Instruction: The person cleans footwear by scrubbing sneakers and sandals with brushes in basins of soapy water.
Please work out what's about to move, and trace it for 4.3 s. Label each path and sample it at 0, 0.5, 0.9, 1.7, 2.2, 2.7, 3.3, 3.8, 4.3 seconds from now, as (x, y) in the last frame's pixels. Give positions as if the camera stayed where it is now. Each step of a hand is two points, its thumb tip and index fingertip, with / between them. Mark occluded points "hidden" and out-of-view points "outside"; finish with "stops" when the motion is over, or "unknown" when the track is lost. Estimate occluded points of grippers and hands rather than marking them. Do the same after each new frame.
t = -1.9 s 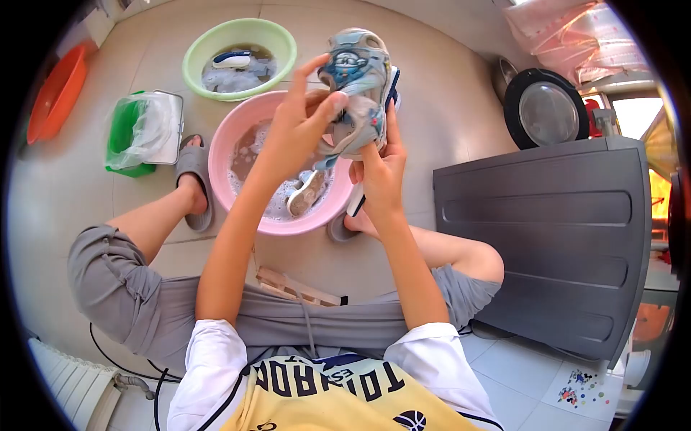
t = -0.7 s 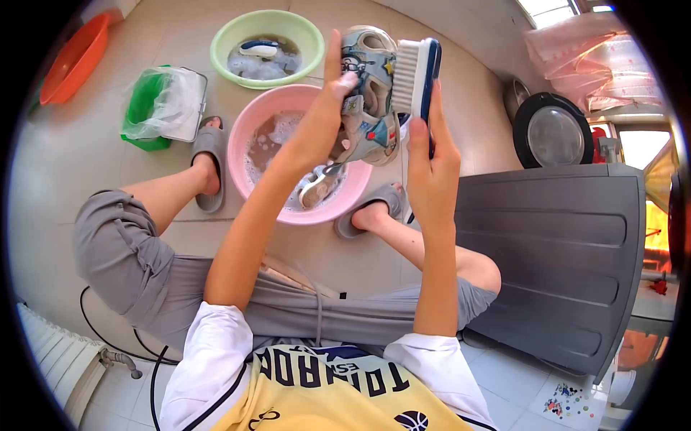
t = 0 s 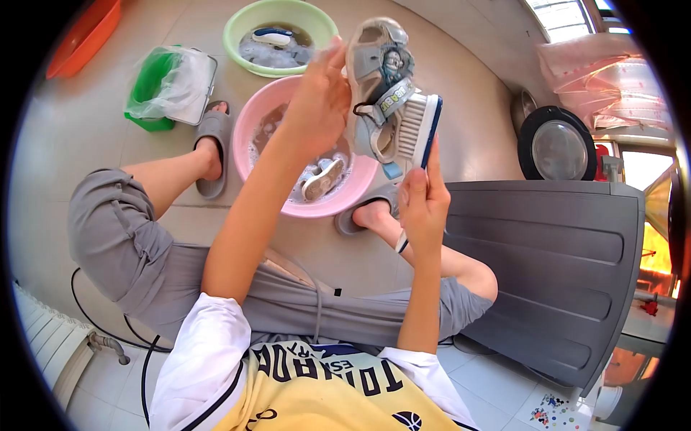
light blue and beige child's sandal: (380, 92) (388, 102) (378, 95) (366, 81) (394, 88) (392, 105) (398, 105) (381, 87) (381, 78)
navy and white long-handled scrub brush: (419, 135) (439, 87) (412, 73) (386, 171) (392, 177) (392, 161) (416, 146) (408, 132) (398, 148)
left hand: (352, 46)/(380, 51) (373, 52)/(399, 63) (368, 51)/(380, 38) (311, 34)/(365, 40) (363, 35)/(397, 45) (364, 31)/(376, 32) (373, 42)/(390, 46) (350, 31)/(381, 42) (355, 32)/(393, 47)
right hand: (410, 171)/(426, 139) (425, 134)/(445, 98) (413, 130)/(435, 82) (393, 218)/(406, 173) (397, 208)/(405, 167) (377, 170)/(400, 144) (417, 154)/(405, 154) (401, 164)/(398, 154) (400, 188)/(406, 164)

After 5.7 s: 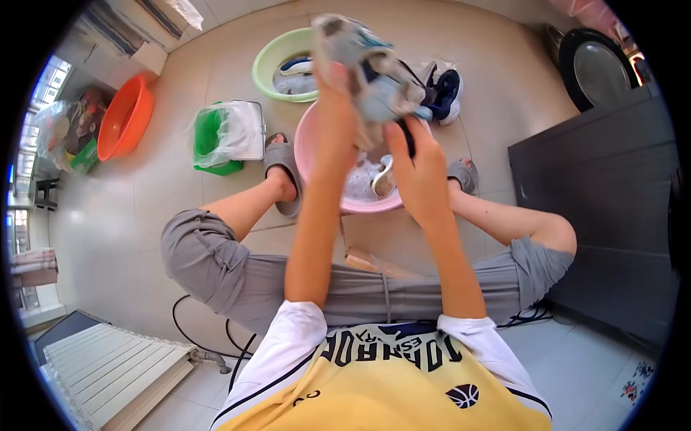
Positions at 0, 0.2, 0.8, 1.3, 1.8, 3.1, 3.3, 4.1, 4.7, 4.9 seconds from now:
light blue and beige child's sandal: (365, 75) (349, 79) (396, 67) (348, 67) (365, 80) (327, 81) (329, 83) (333, 65) (319, 54) (324, 81)
navy and white long-handled scrub brush: (399, 121) (384, 130) (423, 118) (402, 162) (422, 85) (371, 119) (360, 65) (423, 114) (385, 128) (361, 69)
left hand: (316, 62)/(346, 55) (321, 61)/(352, 52) (364, 50)/(372, 45) (306, 60)/(348, 46) (347, 75)/(355, 68) (318, 81)/(348, 76) (320, 63)/(341, 59) (298, 58)/(310, 50) (307, 53)/(293, 43) (303, 53)/(281, 44)
right hand: (385, 137)/(392, 116) (399, 156)/(398, 143) (420, 126)/(418, 118) (429, 200)/(433, 194) (434, 130)/(429, 127) (390, 173)/(405, 145) (383, 126)/(395, 104) (424, 173)/(422, 165) (402, 179)/(414, 143) (389, 142)/(397, 103)

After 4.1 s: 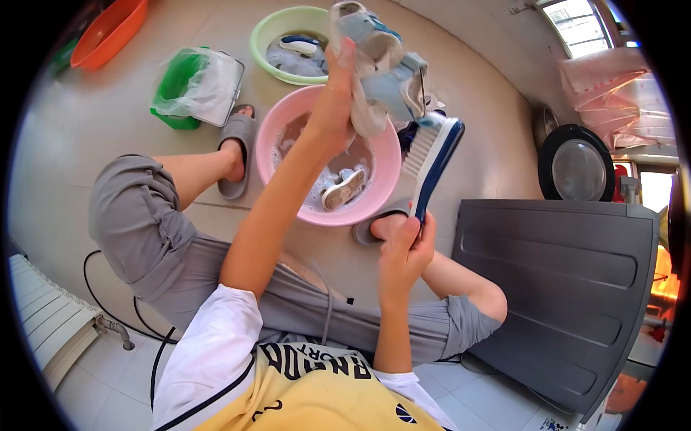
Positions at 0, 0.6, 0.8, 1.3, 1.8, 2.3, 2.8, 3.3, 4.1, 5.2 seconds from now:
light blue and beige child's sandal: (376, 70) (382, 54) (377, 86) (381, 59) (402, 89) (413, 86) (426, 56) (412, 56) (406, 116) (327, 165)
navy and white long-handled scrub brush: (434, 159) (401, 161) (421, 96) (411, 157) (467, 77) (466, 62) (493, 72) (435, 119) (454, 123) (349, 156)
left hand: (351, 45)/(356, 41) (380, 48)/(355, 26) (385, 47)/(350, 21) (372, 49)/(361, 34) (383, 53)/(372, 24) (411, 74)/(390, 32) (431, 86)/(404, 19) (405, 70)/(401, 36) (399, 91)/(412, 94) (345, 155)/(325, 148)
right hand: (413, 217)/(409, 206) (396, 217)/(423, 188) (411, 182)/(435, 148) (405, 224)/(430, 192) (437, 153)/(473, 116) (439, 158)/(479, 118) (469, 167)/(506, 123) (435, 208)/(465, 165) (439, 155)/(435, 170) (337, 173)/(335, 179)

